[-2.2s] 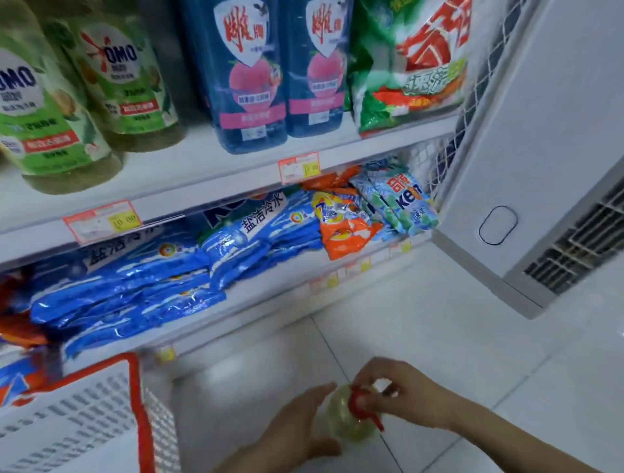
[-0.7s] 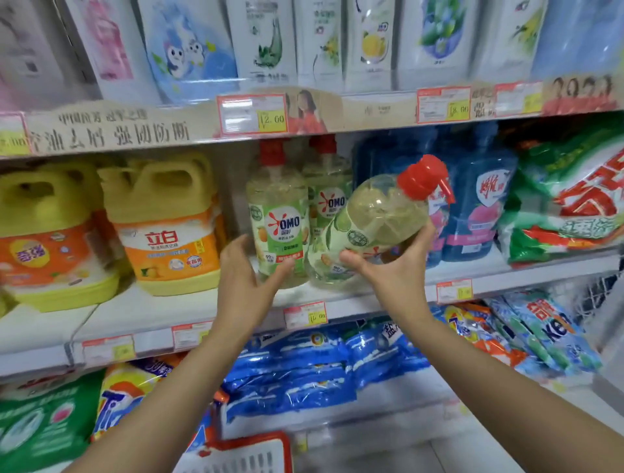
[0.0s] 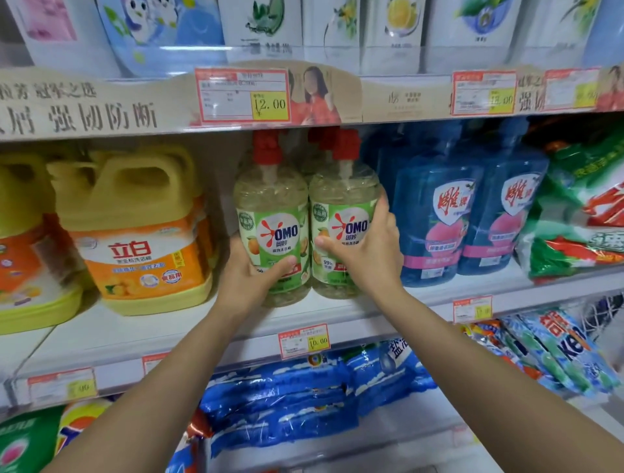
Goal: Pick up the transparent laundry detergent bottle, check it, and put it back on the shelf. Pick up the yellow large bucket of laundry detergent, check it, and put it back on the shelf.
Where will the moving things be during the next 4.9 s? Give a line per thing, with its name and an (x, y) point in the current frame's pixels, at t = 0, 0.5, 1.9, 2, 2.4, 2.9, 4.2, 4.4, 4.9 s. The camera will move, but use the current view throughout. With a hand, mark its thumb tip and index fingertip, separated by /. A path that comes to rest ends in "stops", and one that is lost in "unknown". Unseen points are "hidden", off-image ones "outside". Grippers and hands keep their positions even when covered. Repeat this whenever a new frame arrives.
yellow Liby detergent jug with yellow pump: (137, 239) (137, 239) (65, 342) (58, 364) outside outside outside outside outside
left hand: (293, 262)/(258, 234) (160, 274)/(121, 252) (16, 371)/(17, 326) outside/(21, 334) outside outside outside outside/(25, 467) outside
right hand: (314, 236)/(379, 187) (247, 255)/(291, 210) (80, 338)/(152, 244) (55, 391)/(144, 289) outside/(72, 329) outside/(97, 361) outside outside (345, 470)/outside

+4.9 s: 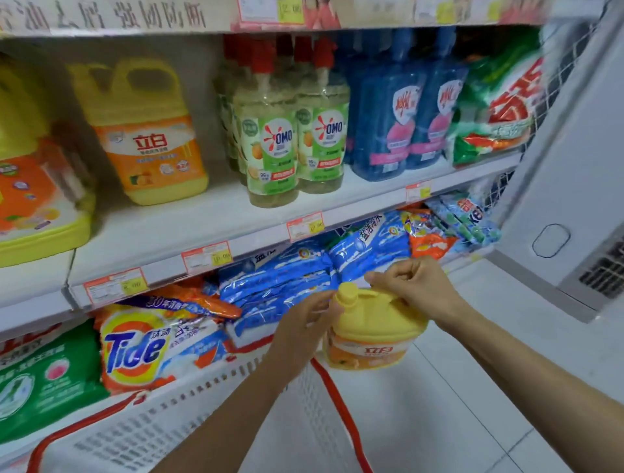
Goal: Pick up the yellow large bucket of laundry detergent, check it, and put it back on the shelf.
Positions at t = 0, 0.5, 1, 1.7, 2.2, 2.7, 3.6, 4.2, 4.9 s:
yellow Liby detergent jug with yellow pump: (372, 327) (400, 380) (396, 389) hidden hidden hidden (371, 422) stops
yellow Liby detergent jug with yellow pump: (144, 135) (144, 135) (144, 135) (163, 136) (126, 179) (171, 195) (222, 301) (256, 306) (212, 286)
left hand: (344, 304)/(345, 295) (378, 363)/(372, 361) (332, 321)/(336, 312) (115, 279)/(108, 255) (110, 279)/(96, 253) (110, 242)/(92, 194) (208, 344)/(211, 295) (225, 342)/(218, 315) (140, 327)/(144, 270)
right hand: (364, 274)/(389, 296) (391, 347)/(405, 369) (390, 371)/(402, 374) (146, 145)/(193, 122) (122, 212)/(137, 141) (124, 205)/(185, 150) (272, 280)/(263, 269) (251, 313)/(276, 265) (164, 239)/(176, 216)

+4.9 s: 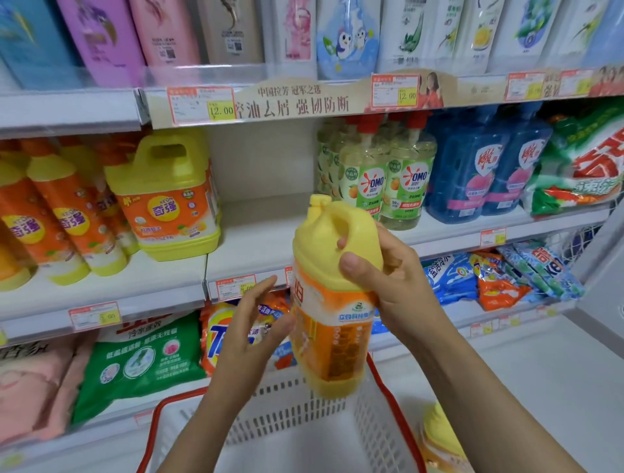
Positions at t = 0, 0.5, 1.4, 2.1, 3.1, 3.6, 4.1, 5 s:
yellow Liby detergent jug with yellow pump: (445, 441) (445, 441) hidden hidden (480, 410) (428, 298) (292, 199) (271, 183)
yellow Liby detergent jug with yellow pump: (333, 295) (292, 288) (270, 185) (257, 167) stops
left hand: (295, 316)/(280, 276) (288, 311)/(259, 282) (273, 192)/(250, 211) (278, 201)/(254, 187) (442, 399)/(445, 381) (408, 340)/(379, 285) (279, 237)/(249, 193) (258, 217)/(237, 194)
right hand: (335, 258)/(330, 242) (307, 273)/(314, 234) (291, 202)/(295, 170) (295, 199)/(301, 172) (493, 398)/(495, 401) (457, 278)/(456, 257) (307, 231)/(326, 182) (278, 187)/(298, 156)

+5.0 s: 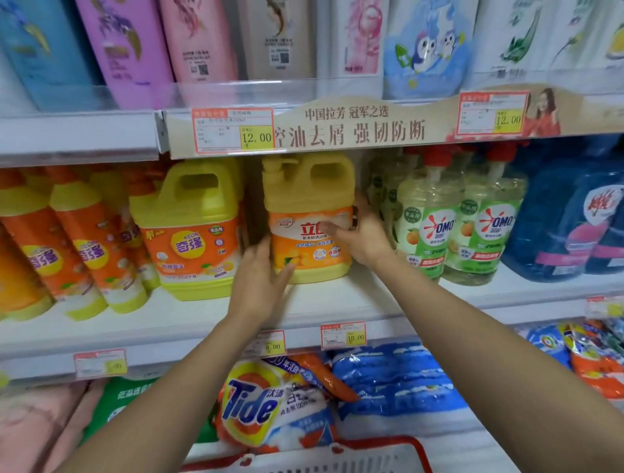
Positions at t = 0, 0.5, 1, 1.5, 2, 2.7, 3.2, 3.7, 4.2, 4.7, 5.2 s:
yellow Keon detergent jug with red pump: (190, 232) (190, 232) (191, 237) (111, 251) (131, 469) outside outside outside outside outside outside
left hand: (292, 261)/(270, 231) (182, 285)/(155, 258) (169, 270)/(160, 248) (51, 273)/(81, 227) (40, 443)/(134, 370) outside outside outside outside outside outside
right hand: (319, 226)/(344, 189) (242, 234)/(269, 203) (179, 252)/(231, 209) (69, 275)/(149, 234) outside/(205, 419) outside outside/(254, 457) (73, 369)/(142, 347) outside outside outside

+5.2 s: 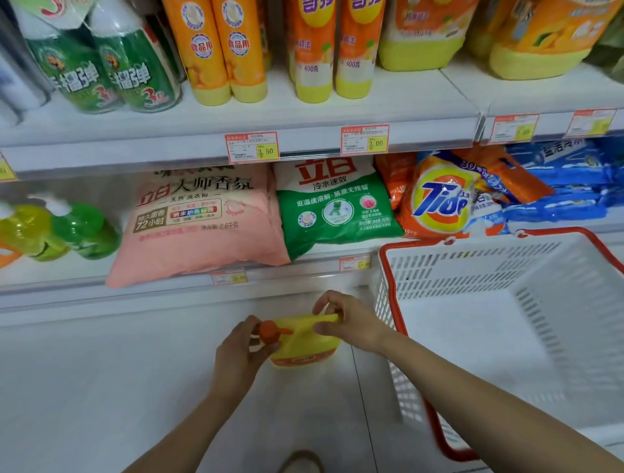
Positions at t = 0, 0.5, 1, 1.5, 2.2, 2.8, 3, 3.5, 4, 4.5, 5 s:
yellow Keon detergent jug with red pump: (302, 340) (313, 330) stops
yellow Keon detergent jug with red pump: (427, 24) (427, 24) (427, 24) outside (501, 125) (601, 195) (569, 193) (544, 248) (550, 224) (549, 223) (497, 207)
left hand: (279, 345)/(266, 336) (309, 173)/(310, 150) (369, 162)/(377, 97) (373, 149)/(377, 97) (466, 103)/(456, 101) outside/(615, 163) outside/(600, 189) (570, 259)/(533, 237) (604, 288)/(532, 224) (581, 226)/(513, 169) (561, 204)/(474, 152)
right hand: (312, 326)/(316, 314) (368, 191)/(364, 182) (449, 7)/outside (437, 3)/outside (537, 97)/(538, 107) outside outside (611, 230)/outside outside/(604, 145) outside outside/(605, 105)

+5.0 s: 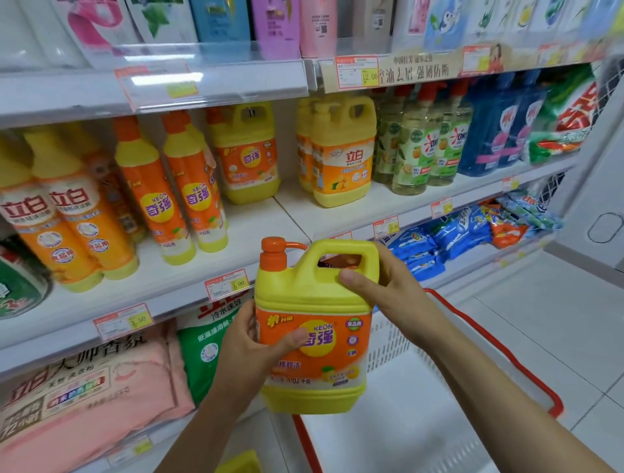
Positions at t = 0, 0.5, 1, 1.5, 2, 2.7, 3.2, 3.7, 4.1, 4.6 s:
yellow Keon detergent jug with red pump: (314, 327) (257, 249) (193, 338) (192, 428) (203, 447) hidden hidden hidden hidden hidden
yellow Keon detergent jug with red pump: (246, 154) (246, 154) (246, 154) (246, 154) (246, 154) (246, 154) (247, 154) (246, 167) (276, 168) (342, 295)
left hand: (310, 343)/(284, 294) (259, 280)/(224, 246) (190, 367)/(159, 328) (163, 449)/(154, 427) (174, 463)/(173, 448) (219, 284)/(208, 250) (225, 285)/(212, 251) (223, 285)/(214, 249) (219, 275)/(211, 243) (312, 310)/(308, 297)
right hand: (343, 271)/(340, 255) (282, 271)/(297, 192) (198, 284)/(209, 282) (181, 393)/(188, 398) (202, 430)/(201, 430) (249, 191)/(251, 180) (246, 167)/(273, 164) (234, 186)/(266, 180) (281, 166)/(288, 176) (362, 287)/(348, 283)

